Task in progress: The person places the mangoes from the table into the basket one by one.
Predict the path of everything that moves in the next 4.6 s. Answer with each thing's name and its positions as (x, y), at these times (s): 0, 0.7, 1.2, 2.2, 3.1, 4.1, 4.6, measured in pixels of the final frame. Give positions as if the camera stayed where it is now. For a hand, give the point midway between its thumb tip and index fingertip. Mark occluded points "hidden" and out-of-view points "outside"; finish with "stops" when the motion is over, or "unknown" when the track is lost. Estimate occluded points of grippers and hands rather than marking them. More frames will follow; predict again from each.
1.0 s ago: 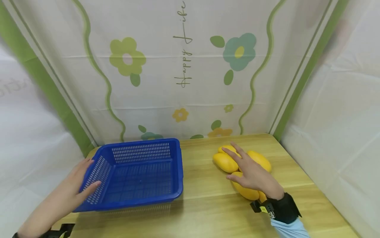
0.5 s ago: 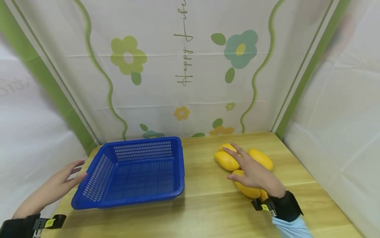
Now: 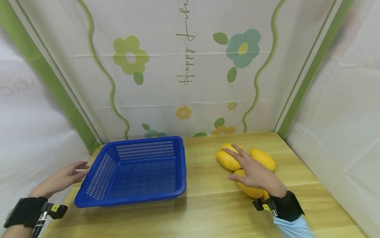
blue plastic basket: (138, 172) (138, 172) (142, 173) (156, 177) (170, 180) (178, 181) (178, 182)
left hand: (85, 168) (89, 170) (94, 171) (107, 174) (121, 178) (128, 177) (129, 177)
right hand: (227, 164) (234, 159) (249, 165) (246, 175) (242, 180) stops

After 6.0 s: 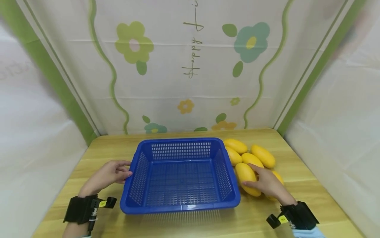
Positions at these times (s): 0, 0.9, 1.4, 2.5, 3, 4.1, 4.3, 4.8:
yellow mango: (248, 179) (249, 174) (248, 171) (243, 166) (236, 166) (223, 169) (220, 170) (216, 170)
right hand: (246, 176) (248, 169) (248, 165) (243, 161) (237, 160) (218, 164) (215, 165) (210, 166)

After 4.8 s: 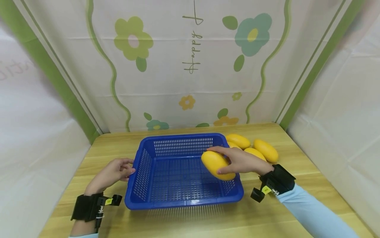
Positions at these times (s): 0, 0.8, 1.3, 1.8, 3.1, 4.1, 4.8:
yellow mango: (218, 165) (213, 170) (209, 174) (209, 177) (210, 186) (211, 190) (210, 190)
right hand: (212, 162) (208, 170) (204, 174) (203, 178) (204, 188) (205, 192) (204, 188)

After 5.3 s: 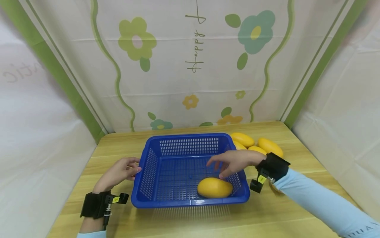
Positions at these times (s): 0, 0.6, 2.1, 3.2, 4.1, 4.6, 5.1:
yellow mango: (278, 183) (278, 183) (278, 183) (278, 183) (280, 175) (280, 177) (284, 177)
right hand: (214, 174) (232, 162) (267, 167) (290, 166) (286, 168) (286, 174) (288, 173)

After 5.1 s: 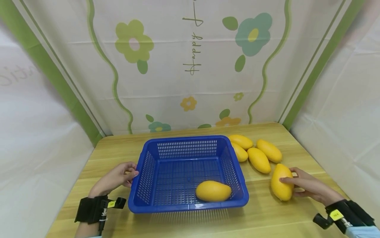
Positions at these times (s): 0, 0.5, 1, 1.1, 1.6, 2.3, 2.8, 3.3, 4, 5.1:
yellow mango: (282, 182) (282, 182) (281, 181) (280, 181) (279, 181) (274, 179) (271, 177) (269, 176) (265, 172) (258, 168)
right hand: (287, 175) (286, 174) (285, 172) (285, 173) (281, 174) (275, 171) (274, 170) (272, 169) (269, 166) (261, 161)

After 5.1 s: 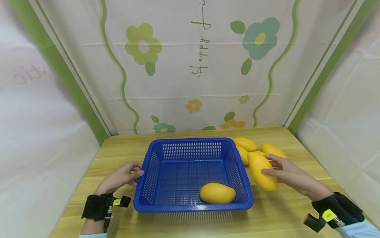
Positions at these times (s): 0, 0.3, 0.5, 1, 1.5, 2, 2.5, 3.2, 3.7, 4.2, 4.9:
yellow mango: (262, 171) (259, 170) (257, 169) (253, 168) (248, 167) (244, 164) (238, 163) (232, 164) (228, 160) (225, 155) (217, 163)
right hand: (266, 165) (262, 163) (258, 162) (253, 161) (249, 160) (245, 158) (237, 157) (231, 158) (226, 155) (221, 151) (213, 159)

